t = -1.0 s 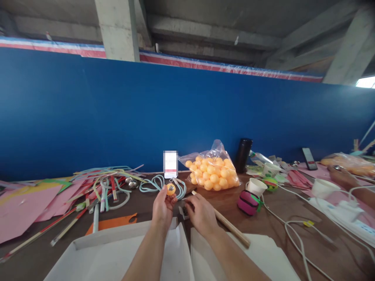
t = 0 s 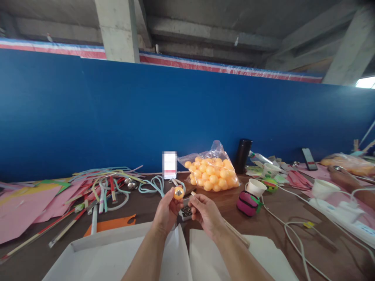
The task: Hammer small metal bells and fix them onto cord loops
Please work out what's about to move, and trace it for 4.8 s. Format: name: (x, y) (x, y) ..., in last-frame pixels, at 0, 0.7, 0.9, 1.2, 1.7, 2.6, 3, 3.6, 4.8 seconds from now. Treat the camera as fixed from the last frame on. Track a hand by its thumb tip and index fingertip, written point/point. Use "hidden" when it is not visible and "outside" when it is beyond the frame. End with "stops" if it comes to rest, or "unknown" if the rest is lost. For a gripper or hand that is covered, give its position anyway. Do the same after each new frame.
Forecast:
orange ball with metal studs: (179, 193) (179, 193) (179, 193) (179, 193) (179, 193) (180, 193) (181, 193) (182, 195) (188, 200)
left hand: (174, 189)/(180, 188) (175, 189)/(180, 189) (175, 189)/(179, 190) (175, 189)/(180, 189) (175, 189)/(180, 190) (176, 189)/(181, 189) (177, 189)/(182, 189) (178, 190)/(183, 188) (185, 195)/(192, 193)
right hand: (191, 197)/(192, 203) (195, 193)/(196, 200) (195, 195)/(197, 200) (193, 201)/(194, 197) (194, 199)/(194, 198) (198, 199)/(195, 194) (198, 197)/(195, 193) (199, 197)/(196, 193) (196, 198)/(197, 201)

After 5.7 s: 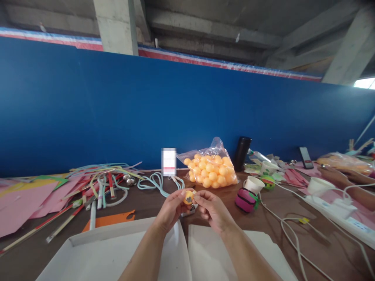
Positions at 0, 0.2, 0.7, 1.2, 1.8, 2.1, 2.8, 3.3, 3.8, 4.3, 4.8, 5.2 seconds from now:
orange ball with metal studs: (189, 198) (189, 198) (188, 198) (189, 199) (189, 200) (188, 199) (188, 197) (176, 189) (172, 185) stops
small wooden-handled hammer: hidden hidden hidden hidden hidden hidden hidden (209, 205) (201, 188) (194, 194) stops
left hand: (186, 192)/(193, 191) (186, 192)/(193, 190) (186, 192)/(193, 191) (186, 193)/(195, 193) (187, 193)/(195, 193) (185, 191)/(195, 193) (185, 190)/(193, 190) (172, 186)/(176, 182) (171, 185)/(171, 180) (168, 184)/(169, 184) stops
right hand: (197, 196)/(197, 198) (196, 197)/(197, 199) (196, 199)/(196, 201) (195, 199)/(196, 202) (195, 198)/(197, 201) (196, 193)/(196, 199) (196, 192)/(196, 197) (212, 210)/(212, 206) (207, 195)/(203, 194) (202, 201)/(198, 202) (203, 201)/(200, 207) (204, 201)/(201, 205)

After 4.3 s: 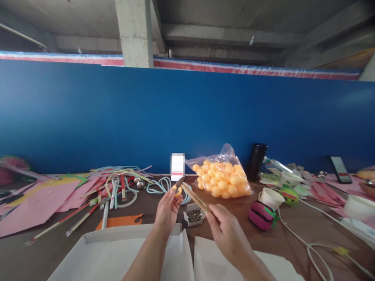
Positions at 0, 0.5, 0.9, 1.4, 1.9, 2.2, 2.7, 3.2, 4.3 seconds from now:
right hand: (209, 213)/(205, 213) (210, 213)/(207, 219) (211, 212)/(208, 217) (211, 213)/(209, 219) (211, 212)/(210, 220) (213, 211)/(209, 218) (213, 211)/(211, 219) (212, 212)/(211, 220) (211, 213)/(210, 223)

